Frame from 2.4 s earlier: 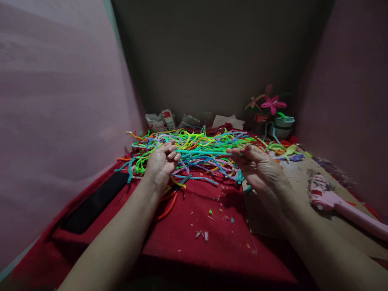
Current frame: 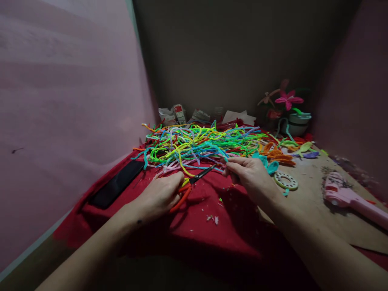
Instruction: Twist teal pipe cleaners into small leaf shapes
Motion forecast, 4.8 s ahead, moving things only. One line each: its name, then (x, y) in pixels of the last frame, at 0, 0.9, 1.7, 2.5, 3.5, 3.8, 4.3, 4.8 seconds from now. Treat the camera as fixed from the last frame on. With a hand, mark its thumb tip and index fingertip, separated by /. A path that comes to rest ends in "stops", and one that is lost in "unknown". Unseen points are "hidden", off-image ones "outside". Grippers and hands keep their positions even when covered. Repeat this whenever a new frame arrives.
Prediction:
teal pipe cleaner: (213, 151) (209, 153) (205, 156) (211, 148) (198, 152) (189, 156) (187, 158) (180, 148)
scissors with red and yellow handles: (189, 184) (198, 177) (202, 175) (192, 179) stops
left hand: (180, 190)/(178, 192) (185, 185)/(188, 185) (187, 185)/(191, 183) (182, 184)/(181, 185) (193, 142)/(198, 145) (175, 136)/(178, 132) (156, 127)/(160, 127) (197, 145)/(199, 151)
right hand: (227, 165)/(227, 176) (227, 170)/(226, 180) (225, 173)/(222, 180) (237, 154)/(235, 162) (224, 172)/(218, 176) (225, 173)/(220, 179) (229, 176)/(221, 178) (227, 167)/(222, 171)

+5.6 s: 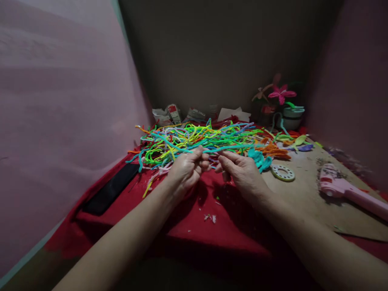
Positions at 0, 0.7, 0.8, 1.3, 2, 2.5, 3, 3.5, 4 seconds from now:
teal pipe cleaner: (207, 151) (221, 156) (220, 157) (215, 149) (206, 148) stops
left hand: (204, 148)/(204, 153) (219, 153)/(217, 159) (220, 153)/(216, 158) (222, 158)/(222, 162) (221, 154)/(220, 159) (220, 158)/(214, 167) (222, 157)/(215, 159) (221, 155)/(217, 163) (222, 156)/(217, 165)
right hand: (219, 157)/(214, 160) (226, 154)/(226, 158) (223, 158)/(224, 164) (217, 166)/(222, 172) (219, 168)/(220, 169) (219, 165)/(220, 174) (221, 164)/(222, 169) stops

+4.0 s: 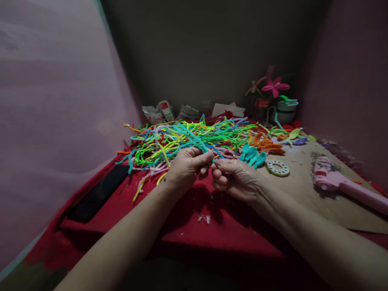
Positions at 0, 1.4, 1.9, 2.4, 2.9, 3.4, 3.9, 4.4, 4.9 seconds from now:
teal pipe cleaner: (198, 143) (207, 147) (215, 152) (205, 163) (211, 149) (214, 155) (211, 158) (211, 163) (213, 169)
left hand: (214, 154)/(209, 163) (215, 155)/(209, 165) (213, 167)/(210, 172) (211, 161)/(204, 167) (220, 159)/(212, 166) (215, 152)/(211, 160) (211, 162)/(208, 167) (210, 160)/(210, 164) (210, 163)/(210, 166)
right hand: (214, 164)/(214, 167) (214, 164)/(215, 168) (215, 171)/(217, 178) (220, 167)/(214, 172) (219, 163)/(217, 172) (215, 163)/(218, 170) (216, 161)/(209, 157) (212, 167)/(211, 177) (213, 168)/(217, 179)

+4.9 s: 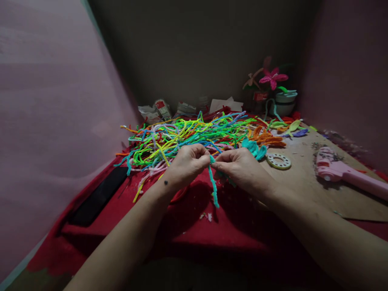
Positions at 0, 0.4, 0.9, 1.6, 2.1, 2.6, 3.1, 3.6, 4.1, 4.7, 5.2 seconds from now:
teal pipe cleaner: (212, 166) (216, 169) (217, 174) (227, 157) (235, 146) (226, 154) (220, 151) (220, 152) (225, 153) (223, 149) (222, 149)
left hand: (209, 160)/(209, 163) (211, 155)/(210, 157) (218, 152)/(217, 158) (231, 166)/(222, 168) (225, 167)/(221, 168) (224, 164)/(225, 162) (217, 162)/(210, 162) (219, 159)/(213, 157) (225, 160)/(216, 160) (218, 158)/(214, 157) (216, 156)/(211, 157)
right hand: (212, 164)/(217, 176) (212, 170)/(215, 174) (214, 167)/(216, 171) (221, 149)/(229, 149) (234, 140)/(242, 138) (222, 152)/(228, 148) (221, 156)/(226, 157) (221, 164)/(220, 159) (226, 161)/(226, 154) (222, 162)/(218, 159) (219, 160)/(216, 159)

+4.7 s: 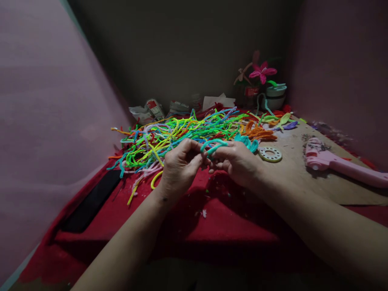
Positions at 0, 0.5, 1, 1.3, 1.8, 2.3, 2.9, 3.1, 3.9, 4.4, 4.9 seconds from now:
teal pipe cleaner: (214, 145) (213, 146) (212, 145) (213, 148) (215, 150) (212, 149) (214, 148) (211, 151) (212, 157) (215, 151) (206, 146)
left hand: (209, 155)/(205, 154) (207, 153)/(202, 154) (206, 150)/(200, 152) (211, 154)/(206, 154) (210, 160)/(212, 163) (208, 163)/(205, 159) (211, 176)/(210, 172) (209, 178)/(214, 172) (214, 189)/(214, 185) (215, 163)/(212, 168) (205, 154)/(202, 154)
right hand: (213, 159)/(210, 156) (210, 157)/(208, 156) (208, 152)/(208, 158) (208, 158)/(210, 165) (211, 161)/(214, 172) (208, 153)/(214, 160) (210, 149)/(215, 150) (209, 152)/(214, 149) (208, 153)/(214, 153) (211, 147)/(217, 149) (208, 155)/(216, 163)

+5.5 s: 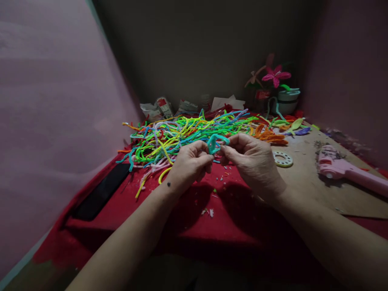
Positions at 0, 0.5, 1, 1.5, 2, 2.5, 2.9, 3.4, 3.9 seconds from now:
teal pipe cleaner: (215, 144) (216, 146) (222, 149) (224, 156) (219, 147) (225, 144) (223, 149) (222, 153) (214, 163)
left hand: (215, 159)/(211, 159) (215, 159)/(216, 154) (217, 162)/(220, 161) (215, 167)/(217, 169) (219, 162)/(219, 165) (224, 161)/(216, 157) (221, 161)/(220, 163) (221, 166)/(217, 174) (218, 155)/(217, 156)
right hand: (222, 148)/(224, 151) (218, 156)/(218, 161) (218, 149)/(217, 150) (223, 143)/(225, 149) (220, 148)/(222, 154) (223, 144)/(231, 145) (222, 149)/(228, 150) (222, 150)/(228, 153) (213, 160)/(220, 159)

